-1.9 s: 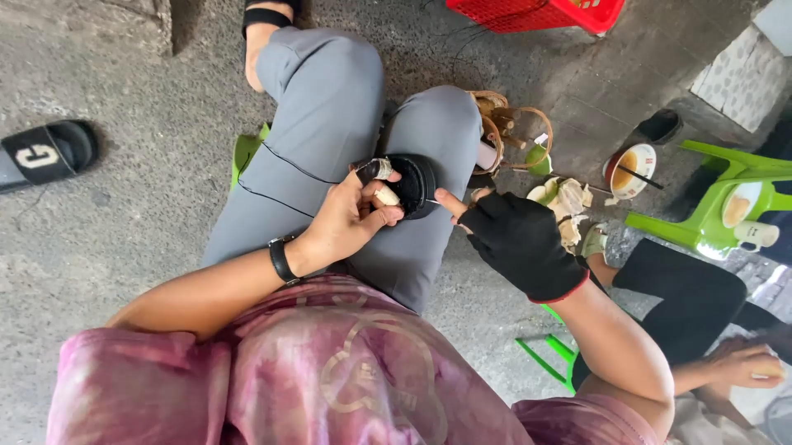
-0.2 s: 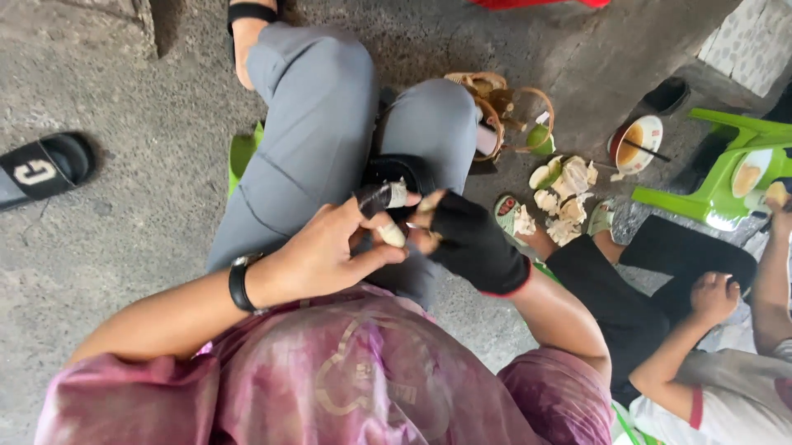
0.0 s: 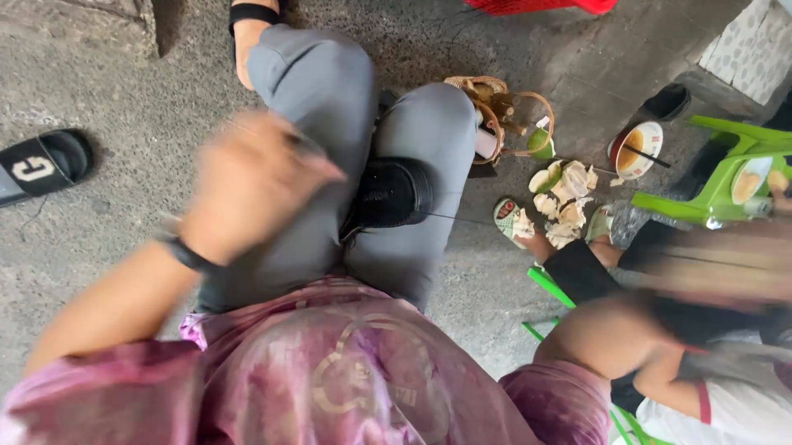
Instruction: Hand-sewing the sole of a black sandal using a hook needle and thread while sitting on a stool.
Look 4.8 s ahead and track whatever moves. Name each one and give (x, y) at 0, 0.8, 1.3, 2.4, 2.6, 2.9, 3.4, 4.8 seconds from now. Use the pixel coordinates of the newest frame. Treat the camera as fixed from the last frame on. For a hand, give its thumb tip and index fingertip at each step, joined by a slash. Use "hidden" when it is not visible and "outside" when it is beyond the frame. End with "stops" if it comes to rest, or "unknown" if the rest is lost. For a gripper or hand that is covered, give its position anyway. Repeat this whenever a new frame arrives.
black sandal with stitched sole: (391, 193) (395, 200) (420, 213) (392, 209) (399, 217) (456, 266) (441, 267) (434, 269)
hook needle with wooden handle: (424, 225) (442, 218) (461, 188) (448, 231) (438, 215) (460, 233) (447, 235) (437, 233)
black thread: (439, 216) (470, 134) (380, 181) hidden hidden (409, 161) (408, 166) (356, 165)
left hand: (322, 162)/(275, 155) (420, 155)/(429, 180) (371, 150)/(375, 175) (360, 270)/(351, 258) (349, 267)/(343, 252) (373, 268)/(369, 258) (376, 250)/(375, 224) (350, 210)/(347, 187)
right hand: (526, 247)/(625, 223) (436, 201)/(435, 188) (436, 187)/(428, 167) (422, 238)/(427, 204) (420, 233)/(424, 198) (441, 257)/(438, 216) (435, 254)/(440, 211) (429, 248)/(438, 223)

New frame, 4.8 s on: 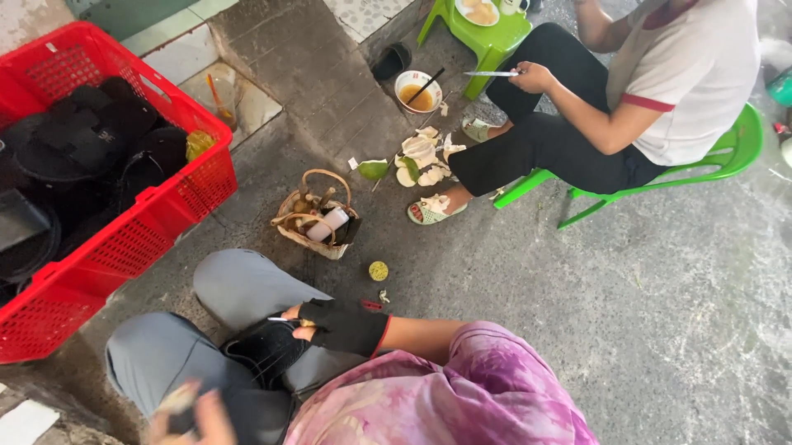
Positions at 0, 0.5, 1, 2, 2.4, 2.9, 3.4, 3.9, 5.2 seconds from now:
black sandal with stitched sole: (265, 350) (251, 353) (251, 359) (257, 358) (260, 352) (264, 364) (280, 351) (282, 336) (280, 340)
hook needle with wooden handle: (288, 321) (291, 308) (283, 323) (278, 342) (278, 342) (280, 341) (302, 331) (323, 316) (321, 323)
black thread: (235, 352) (174, 403) (174, 403) (178, 392) (183, 380) (171, 405) outside (187, 435) (187, 436)
left hand: (230, 383)/(217, 376) (290, 390)/(260, 352) (281, 395)/(261, 373) (306, 372)/(268, 355) (288, 371)/(262, 356) (258, 393)/(250, 380) outside (306, 353)/(295, 367) (293, 356)/(278, 377)
right hand: (296, 333)/(283, 316) (293, 324)/(281, 305) (288, 336)/(277, 315) (277, 349)/(269, 332) (277, 350)/(270, 327) (280, 352)/(270, 328) (286, 341)/(275, 322) (310, 311)/(303, 303) (309, 320)/(303, 313)

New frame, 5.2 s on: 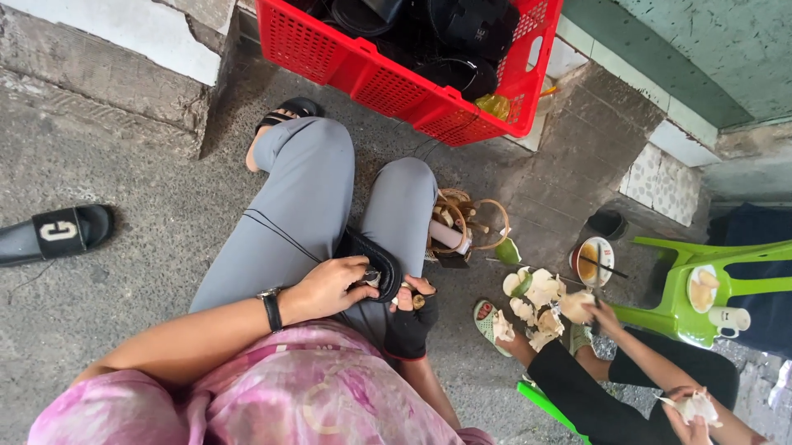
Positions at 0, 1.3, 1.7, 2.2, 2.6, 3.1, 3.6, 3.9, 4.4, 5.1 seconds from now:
hook needle with wooden handle: (408, 300) (452, 326) (428, 302) (465, 305) (417, 302) (409, 289) (401, 287) (405, 285) (401, 285) (409, 304)
black thread: (280, 231) (309, 215) (309, 215) (309, 215) (309, 215) (309, 215) (309, 215) (310, 213) (295, 223) (299, 228)
left hand: (380, 294)/(353, 286) (313, 189)/(302, 170) (366, 213)/(356, 172) (372, 288)/(369, 249) (394, 293)/(387, 269) (397, 295)/(386, 270) (393, 295)/(385, 267) (392, 292)/(376, 284) (383, 282)/(384, 265) (383, 299)/(371, 274)
right hand: (407, 288)/(410, 278) (451, 329)/(454, 317) (426, 311)/(433, 298) (463, 324)/(463, 313) (428, 312)/(421, 289) (425, 308)/(410, 281) (411, 301)/(397, 270) (408, 293)/(411, 266) (398, 295)/(404, 271) (398, 302)/(401, 295)

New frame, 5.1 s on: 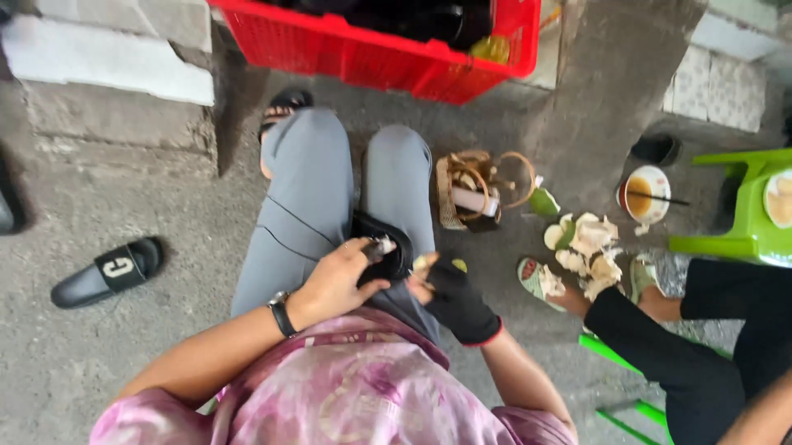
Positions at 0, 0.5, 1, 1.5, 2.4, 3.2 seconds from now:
black sandal with stitched sole: (384, 245) (383, 245) (388, 242) (385, 241) (384, 235) (377, 216)
hook needle with wooden handle: (421, 281) (423, 285) (451, 277) (415, 280) (412, 257) (411, 263)
black thread: (297, 225) (282, 224) (295, 198) (373, 232) (294, 230) (293, 220)
left hand: (393, 281)/(375, 258) (380, 270)/(357, 254) (348, 257)/(360, 222) (371, 191)/(371, 209) (396, 270)/(374, 254) (391, 267)/(386, 269)
right hand: (409, 280)/(412, 272) (424, 302)/(426, 297) (429, 288)/(440, 243) (427, 254)/(399, 242) (438, 268)/(415, 251) (417, 268)/(415, 256)

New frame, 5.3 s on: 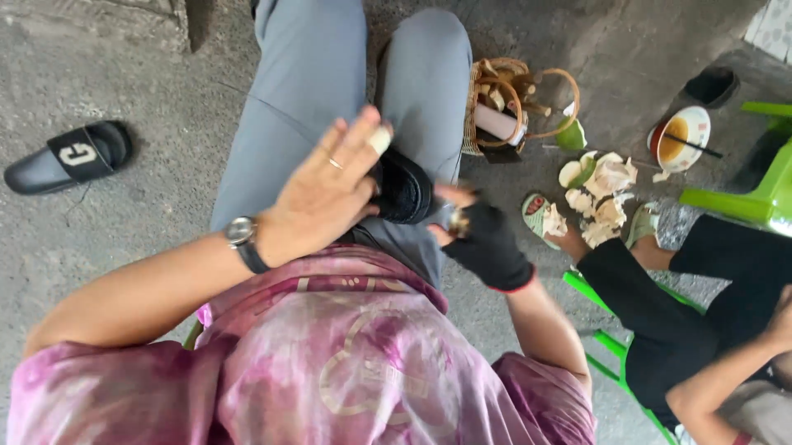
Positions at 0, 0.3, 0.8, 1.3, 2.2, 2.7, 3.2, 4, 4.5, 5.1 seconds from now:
black sandal with stitched sole: (401, 185) (401, 185) (401, 185) (401, 185) (391, 179) stops
hook needle with wooden handle: (455, 220) (437, 228) (463, 216) (435, 207) (420, 200) (436, 208) (435, 210) (460, 212) (435, 226) hidden
black thread: (291, 121) (457, 171) (447, 180) (369, 191) (299, 166) (289, 170) (281, 171) (267, 164) (262, 174) (280, 123)
left hand: (374, 202)/(375, 142) (428, 198)/(423, 226) (424, 227)/(412, 216) (327, 191)/(311, 194) (417, 223)/(394, 192) (155, 115)/(129, 101) (415, 232)/(409, 228) (388, 193)/(371, 191) (399, 249)/(412, 204) (191, 69)/(157, 59)
right hand: (437, 227)/(458, 225) (441, 208)/(435, 205) (444, 220)/(438, 198) (468, 216)/(437, 196) (441, 221)/(418, 188) (437, 219)/(439, 197) (435, 218)/(433, 189) (444, 221)/(446, 208) (421, 221)/(414, 218) (706, 249)/(701, 222)

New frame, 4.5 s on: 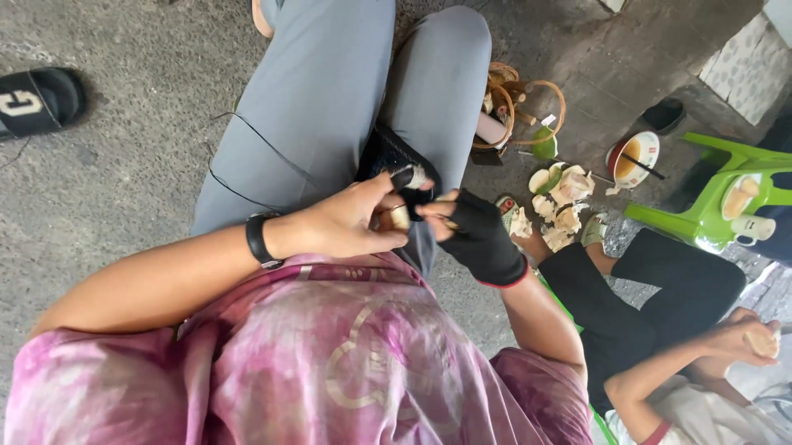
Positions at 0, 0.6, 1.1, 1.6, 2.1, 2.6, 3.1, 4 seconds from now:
black sandal with stitched sole: (398, 163) (398, 163) (398, 163) (398, 163) (398, 163) (405, 170) (399, 173) (391, 189)
hook needle with wooden handle: (443, 221) hidden hidden (454, 227) (438, 202) (437, 199) (429, 203) hidden
black thread: (260, 148) (287, 96) (275, 143) (270, 147) (333, 153) (294, 131) (294, 131) hidden
left hand: (410, 243)/(425, 199) (195, 19)/(158, 0) (465, 197)/(466, 224) (439, 212)/(408, 198) (289, 107)/(286, 69) (416, 219)/(393, 195) (413, 219)/(395, 185) (375, 188)/(369, 175)
right hand: (429, 215)/(422, 211) (676, 262)/(673, 237) (448, 209)/(457, 216) (450, 209)/(441, 187) (464, 214)/(440, 192) (473, 215)/(438, 192) (445, 217)/(425, 188) (453, 217)/(450, 213)

